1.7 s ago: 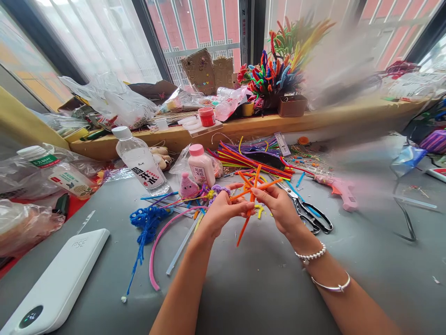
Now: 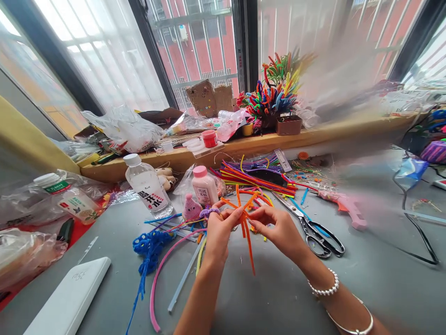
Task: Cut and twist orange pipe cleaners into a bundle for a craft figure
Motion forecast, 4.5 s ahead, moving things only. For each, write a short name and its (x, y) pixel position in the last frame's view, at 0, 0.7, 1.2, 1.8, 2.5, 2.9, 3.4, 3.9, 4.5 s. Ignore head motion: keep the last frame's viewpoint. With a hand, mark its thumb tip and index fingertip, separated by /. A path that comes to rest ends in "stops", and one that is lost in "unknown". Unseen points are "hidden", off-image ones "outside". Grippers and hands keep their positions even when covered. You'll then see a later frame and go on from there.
orange pipe cleaner bundle: (243, 213) (242, 212) (247, 213) (252, 209) (254, 211) (251, 209) (250, 211) stops
left hand: (243, 208)/(227, 202) (241, 207)/(235, 204) (246, 209)/(240, 205) (249, 210)/(237, 202) (251, 211)/(241, 202) (251, 213)/(239, 204) (249, 212)/(236, 204) (252, 213)/(237, 205) (251, 212)/(239, 203)
right hand: (251, 223)/(250, 221) (256, 224)/(252, 215) (257, 221)/(255, 219) (258, 216)/(261, 212) (263, 210)/(261, 204) (263, 212)/(255, 207) (261, 215)/(253, 209) (260, 215)/(253, 213) (259, 216)/(252, 214)

